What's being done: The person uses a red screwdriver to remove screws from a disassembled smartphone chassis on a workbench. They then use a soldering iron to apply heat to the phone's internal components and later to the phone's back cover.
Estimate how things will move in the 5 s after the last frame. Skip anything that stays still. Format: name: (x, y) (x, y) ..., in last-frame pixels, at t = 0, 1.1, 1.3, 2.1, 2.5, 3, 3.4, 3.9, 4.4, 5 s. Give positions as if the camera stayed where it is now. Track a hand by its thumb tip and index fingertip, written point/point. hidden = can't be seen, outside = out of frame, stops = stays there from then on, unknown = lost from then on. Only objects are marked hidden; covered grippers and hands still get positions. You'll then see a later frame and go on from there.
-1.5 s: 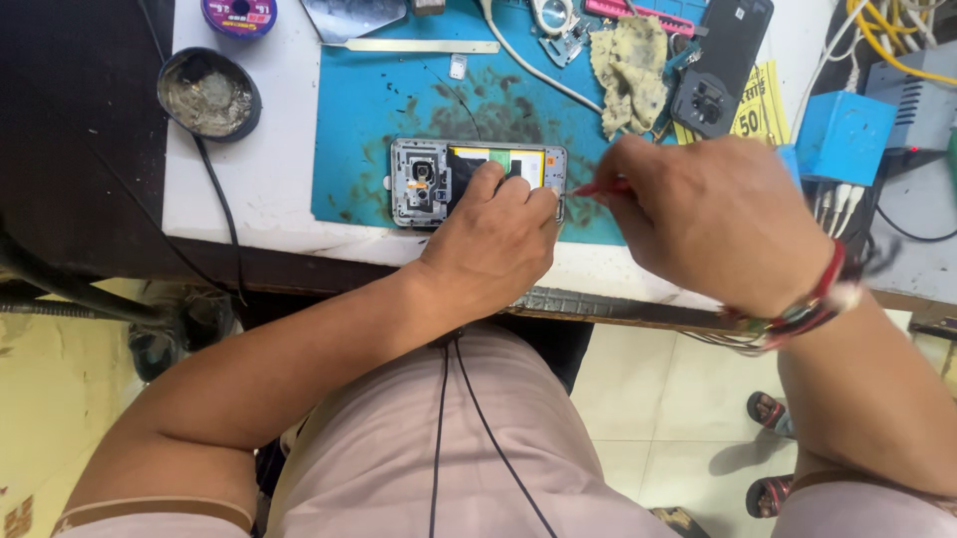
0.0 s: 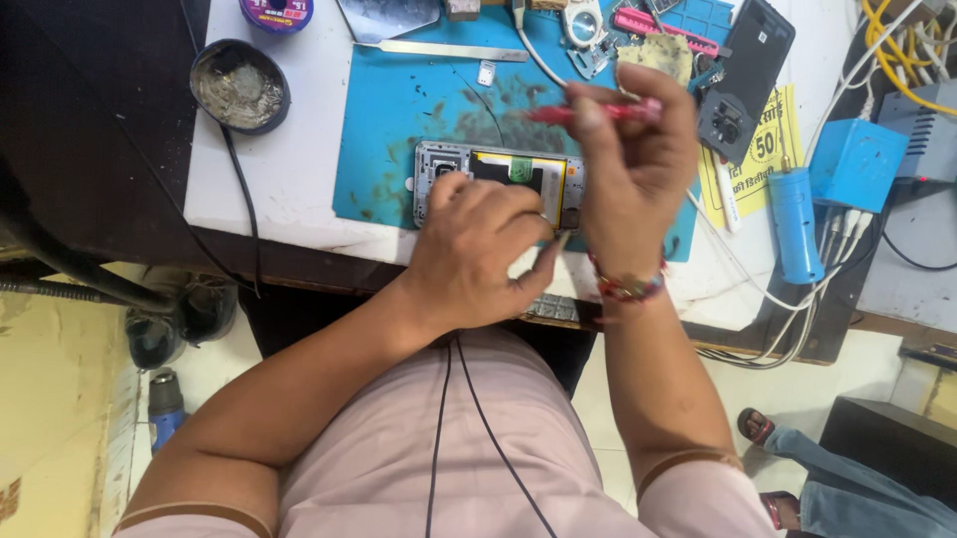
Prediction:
red screwdriver: (586, 114) (641, 207) (629, 230) (632, 228) (632, 232) (628, 222) (622, 223) (610, 223) (529, 62) (589, 103)
left hand: (551, 251)/(542, 236) (551, 228)/(551, 218) (550, 231)/(552, 218) (570, 256)/(562, 220) (567, 254)/(562, 220) (565, 248)/(560, 218) (566, 249)/(560, 218) (563, 245)/(560, 215) (563, 244)/(544, 238) (566, 250)/(553, 231)
right hand: (588, 104)/(617, 70) (644, 199)/(690, 169) (610, 230)/(689, 183) (621, 226)/(651, 210) (624, 236)/(664, 242) (623, 226)/(657, 238) (621, 231)/(661, 238) (610, 222)/(645, 222) (523, 66)/(545, 40) (597, 110)/(638, 68)

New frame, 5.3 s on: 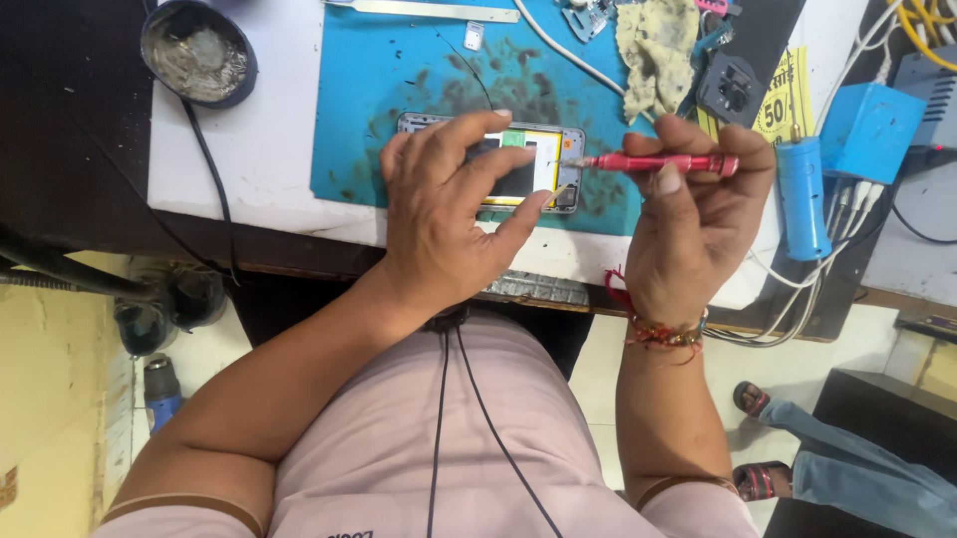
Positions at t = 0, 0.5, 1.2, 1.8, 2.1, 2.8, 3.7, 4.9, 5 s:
red screwdriver: (655, 163) (644, 192) (651, 142) (640, 116) (614, 131) (607, 128) (607, 63) (516, 52) (525, 72)
left hand: (539, 198)/(522, 160) (539, 202)/(539, 188) (565, 226)/(548, 196) (561, 222)/(549, 203) (565, 220)/(551, 206) (561, 219)/(548, 202) (539, 223)/(533, 187) (424, 119)/(406, 94) (429, 123)/(409, 92)
right hand: (669, 171)/(718, 141) (651, 200)/(697, 174) (661, 149)/(705, 111) (608, 116)/(652, 103) (616, 121)/(666, 117) (618, 121)/(656, 121) (578, 63)/(593, 36) (515, 58)/(551, 13) (541, 66)/(578, 20)

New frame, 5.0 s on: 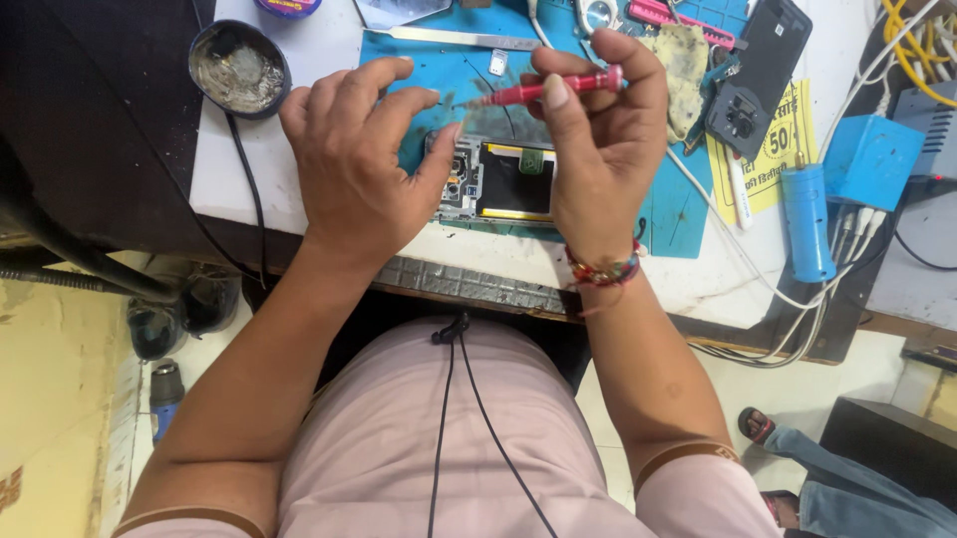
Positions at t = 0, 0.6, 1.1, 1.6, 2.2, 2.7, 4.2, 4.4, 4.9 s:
red screwdriver: (541, 90) (544, 114) (536, 121) (555, 148) (502, 204) (512, 207) (527, 67) (481, 53) (538, 86)
left hand: (445, 135)/(428, 106) (443, 141)/(439, 133) (443, 147)/(439, 140) (461, 204)/(461, 103) (401, 140)/(397, 81) (386, 141)/(389, 80) (403, 119)/(379, 71) (403, 117)/(375, 67) (456, 139)/(435, 109)
right hand: (558, 85)/(594, 42) (562, 112)/(595, 75) (544, 122)/(580, 82) (554, 160)/(597, 99) (503, 208)/(506, 170) (498, 211)/(548, 210) (513, 74)/(523, 42) (473, 68)/(486, 33) (569, 83)/(578, 48)

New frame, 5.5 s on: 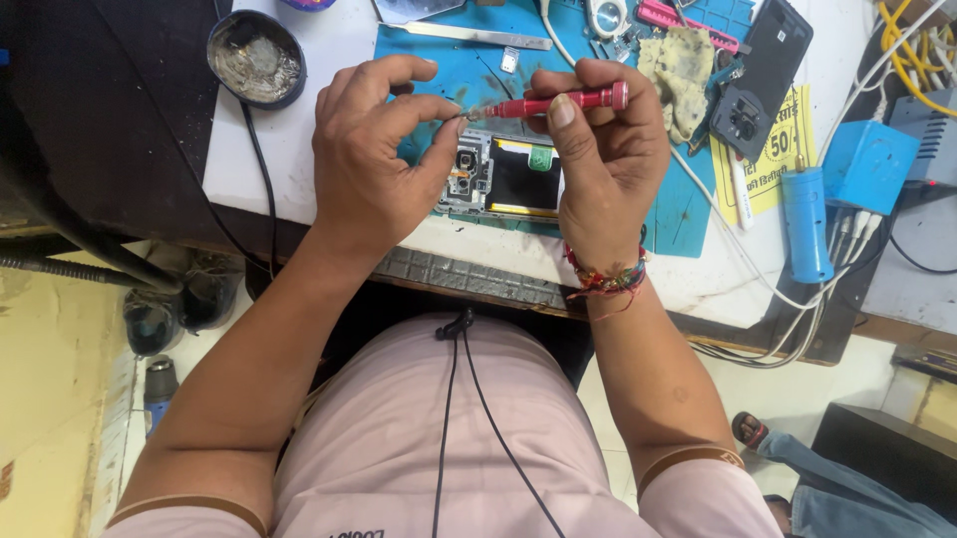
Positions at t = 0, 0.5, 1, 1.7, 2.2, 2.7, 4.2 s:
red screwdriver: (544, 105) (548, 116) (551, 106) (469, 166) (448, 182) (452, 171) (576, 108)
left hand: (459, 130)/(450, 115) (457, 136)/(456, 119) (475, 156)/(464, 121) (384, 117)/(402, 71) (361, 104)/(393, 73) (360, 103)/(393, 73) (481, 148)/(475, 101)
right hand: (563, 106)/(580, 78) (538, 110)/(578, 73) (535, 118)/(587, 51) (460, 177)/(450, 138) (450, 193)/(485, 165) (451, 179)/(479, 168) (593, 115)/(620, 80)

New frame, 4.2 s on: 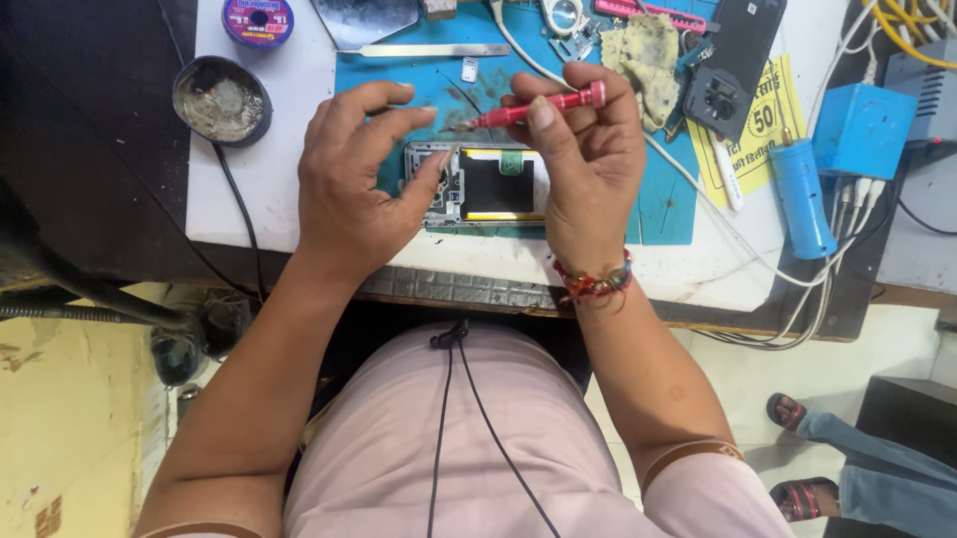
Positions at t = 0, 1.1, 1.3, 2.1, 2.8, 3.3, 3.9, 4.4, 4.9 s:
red screwdriver: (526, 109) (510, 149) (511, 148) (648, 162) (632, 169) (631, 166) (629, 169) (612, 165) (545, 118)
left hand: (441, 158)/(424, 114) (442, 161)/(437, 149) (445, 165)/(437, 144) (492, 233)/(470, 114) unknown
right hand: (543, 114)/(566, 76) (502, 151)/(546, 87) (497, 155)/(549, 83) (649, 170)/(691, 136) (620, 159)/(651, 141) (620, 173)/(673, 179) (621, 175)/(646, 162) (621, 149)/(661, 159) (533, 124)/(559, 98)

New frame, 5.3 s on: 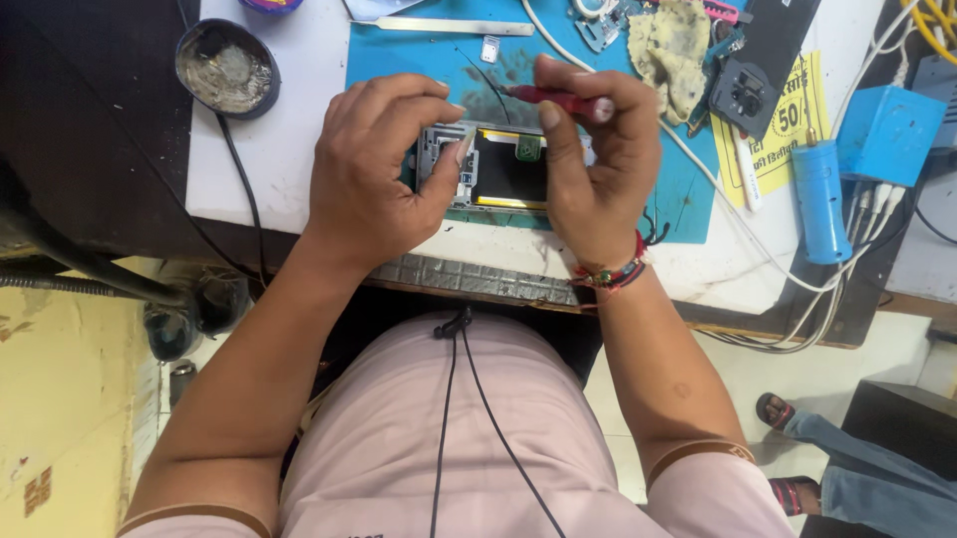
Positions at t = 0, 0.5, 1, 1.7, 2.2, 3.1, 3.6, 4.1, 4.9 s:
red screwdriver: (556, 100) (557, 106) (564, 107) (570, 123) (569, 133) (558, 142) (678, 147) (662, 133) (641, 138)
left hand: (455, 149)/(449, 117) (469, 154)/(461, 124) (471, 155)/(464, 124) (475, 157)/(470, 111) (469, 152)/(463, 136) (493, 200)/(468, 84) (501, 224)/(480, 75) (503, 225)/(483, 84) (504, 227)/(484, 86)
right hand: (547, 106)/(574, 88) (545, 113)/(570, 91) (559, 118)/(584, 102) (584, 126)/(610, 87) (585, 133)/(617, 100) (553, 154)/(623, 94) (681, 152)/(735, 120) (647, 121)/(689, 97) (644, 128)/(694, 135)

